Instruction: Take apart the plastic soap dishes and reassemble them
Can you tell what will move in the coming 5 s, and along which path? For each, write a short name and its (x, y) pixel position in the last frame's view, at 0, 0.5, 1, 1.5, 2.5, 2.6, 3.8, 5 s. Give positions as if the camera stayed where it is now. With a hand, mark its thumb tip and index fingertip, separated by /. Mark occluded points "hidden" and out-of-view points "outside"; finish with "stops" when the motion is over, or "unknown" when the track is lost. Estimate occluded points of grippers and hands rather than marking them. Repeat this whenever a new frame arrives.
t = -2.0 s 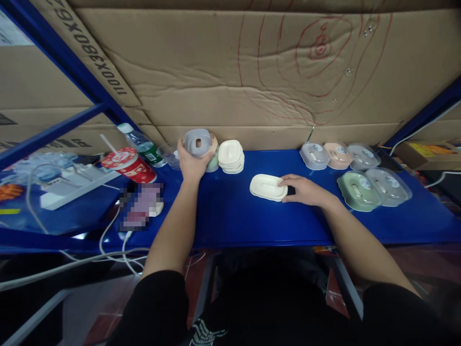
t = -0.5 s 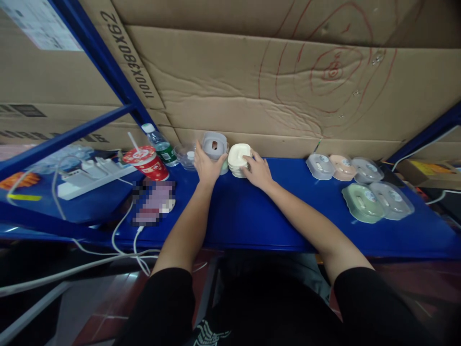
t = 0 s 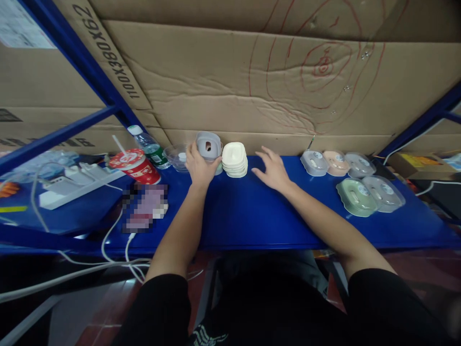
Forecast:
clear soap dish lid: (315, 160) (306, 159) (301, 162) hidden hidden hidden (187, 155) (187, 155)
grey soap dish shell: (315, 164) (306, 164) (301, 167) (300, 169) (296, 169) (296, 168) (271, 180) (268, 179)
right hand: (254, 169)/(256, 153) (300, 170)/(304, 161) (298, 167)/(301, 161) unknown

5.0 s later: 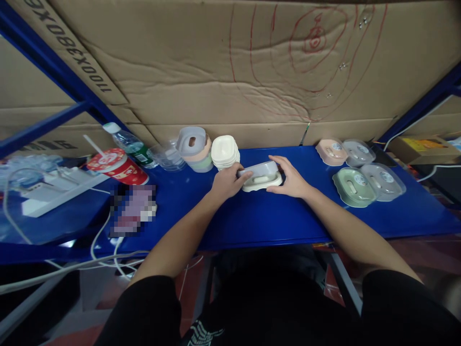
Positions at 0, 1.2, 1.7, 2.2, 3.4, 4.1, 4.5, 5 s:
grey soap dish shell: (259, 173) (185, 124) (187, 136) stops
cream soap dish tray: (263, 184) (263, 174) (264, 174) (263, 174) (221, 149) stops
clear soap dish lid: (354, 184) (354, 184) (354, 184) (354, 184) (354, 184) (344, 186) (319, 179) (295, 171)
green soap dish shell: (353, 187) (353, 187) (353, 187) (353, 187) (353, 187) (344, 191) (322, 187) (295, 176)
left hand: (248, 172)/(242, 173) (178, 140)/(171, 135) (175, 141)/(177, 141) unknown
right hand: (265, 192)/(266, 154) (269, 186)/(265, 165) (269, 187)/(265, 167) (273, 187)/(269, 176) (270, 175)/(269, 166) (309, 166)/(318, 148) (293, 176)/(293, 155) (287, 184)/(287, 161)

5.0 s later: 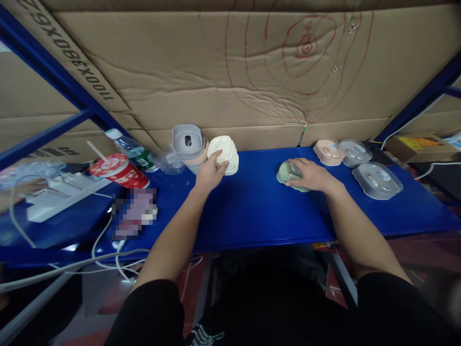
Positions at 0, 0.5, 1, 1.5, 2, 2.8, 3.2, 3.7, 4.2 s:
clear soap dish lid: (293, 172) (266, 177) (263, 173) (141, 130) (160, 158) stops
green soap dish shell: (293, 177) (266, 183) (264, 184) (268, 186) (267, 186) (265, 185) (265, 181) (267, 176) (201, 131)
cream soap dish tray: hidden hidden hidden hidden hidden (266, 185) (264, 196) (272, 190) (268, 185)
left hand: (226, 163)/(221, 152) (254, 188)/(251, 164) (254, 184)/(248, 181) (159, 148)/(143, 155) (163, 147)/(149, 151) (261, 199)/(261, 171) (254, 198)/(258, 168) (256, 191)/(257, 173) (213, 156)/(188, 140)
right hand: (285, 184)/(285, 162) (263, 198)/(260, 164) (261, 194)/(264, 160) (271, 177)/(275, 152) (267, 186)/(265, 166) (271, 198)/(261, 179) (267, 195)/(262, 181) (277, 180)/(271, 164) (273, 185)/(270, 165)

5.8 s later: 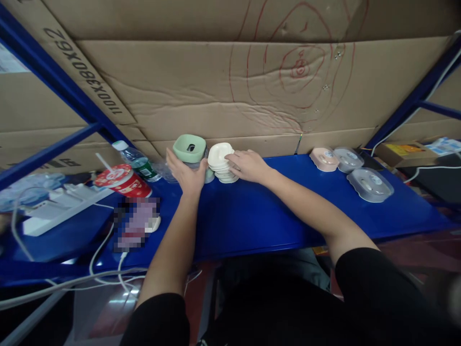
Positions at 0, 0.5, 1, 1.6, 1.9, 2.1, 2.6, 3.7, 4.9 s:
clear soap dish lid: (324, 158) (320, 153) (274, 174) (265, 187) (192, 148) (147, 141) (168, 164) (174, 165) hidden
pink soap dish shell: (323, 161) (319, 156) (274, 177) (270, 181) (272, 184) (272, 184) (272, 183) (265, 186) (185, 134)
left hand: (206, 162)/(168, 147) (211, 161)/(174, 146) (225, 165)/(198, 148) (246, 185)/(250, 174) (161, 156)/(162, 150) (136, 162)/(141, 158) (157, 164)/(146, 162) (260, 200)/(257, 176) (199, 153)/(167, 139)
right hand: (230, 168)/(226, 160) (306, 164)/(318, 149) (274, 190)/(273, 174) (283, 179)/(266, 178) (278, 179)/(275, 174) (272, 185)/(271, 182) (272, 189)/(268, 184) (269, 198)/(267, 169) (270, 201)/(263, 185)

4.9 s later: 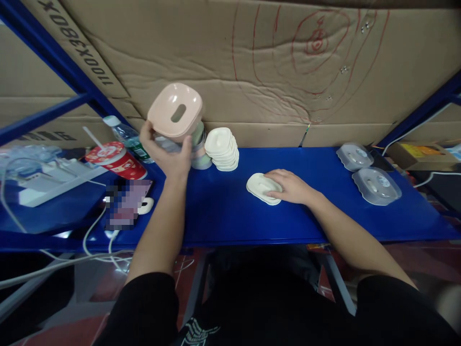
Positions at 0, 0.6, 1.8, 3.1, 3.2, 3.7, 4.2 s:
green soap dish shell: (193, 135) (193, 135) (193, 135) (193, 135) (193, 135) (185, 142) (182, 137)
pink soap dish shell: (174, 111) (190, 123) (184, 120) (184, 122) (186, 120) (189, 124) (193, 124)
cream soap dish tray: (264, 188) (264, 188) (234, 141) (221, 139) stops
clear soap dish lid: (354, 155) (354, 155) (354, 155) (349, 149) (350, 149) (350, 152) (309, 159)
grey soap dish shell: (354, 158) (354, 158) (354, 158) (347, 152) (348, 153) (349, 155) (309, 164)
left hand: (194, 136)/(159, 117) (198, 140)/(166, 122) (196, 138)/(176, 124) (192, 138)/(173, 121) (187, 137)/(170, 121) (200, 140)/(168, 121) (209, 146)/(175, 122)
right hand: (266, 194)/(261, 177) (279, 186)/(265, 188) (246, 158)/(241, 157) (340, 144)/(349, 135) (342, 145)/(352, 138) (333, 158)/(353, 149) (299, 164)/(306, 150)

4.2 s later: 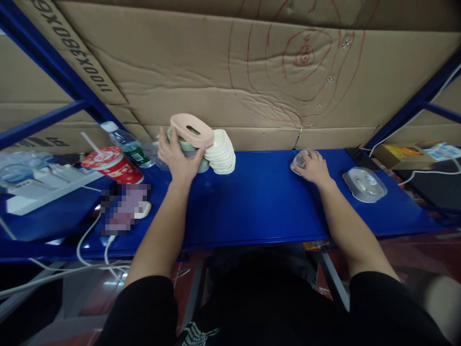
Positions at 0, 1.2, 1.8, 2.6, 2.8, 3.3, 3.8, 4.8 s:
clear soap dish lid: (303, 161) (270, 175) (126, 107) (166, 150) (166, 150) (166, 150) (166, 150) hidden
grey soap dish shell: (302, 165) (266, 183) (266, 183) (264, 180) (264, 177) (260, 177) (265, 167) (258, 158)
cream soap dish tray: hidden hidden (266, 182) (264, 182) (263, 180) (259, 180) (256, 187) (256, 187)
left hand: (206, 150)/(174, 128) (257, 197)/(259, 170) (158, 139)/(128, 130) (219, 163)/(212, 150) (255, 192)/(254, 166) (255, 195)/(254, 164) (220, 150)/(205, 136) (195, 143)/(165, 124)
right hand: (293, 166)/(299, 153) (293, 153)/(264, 166) (281, 158)/(273, 162) (265, 201)/(259, 177) (263, 195)/(258, 180) (262, 195)/(256, 179) (265, 185)/(263, 170) (263, 174)/(262, 161)

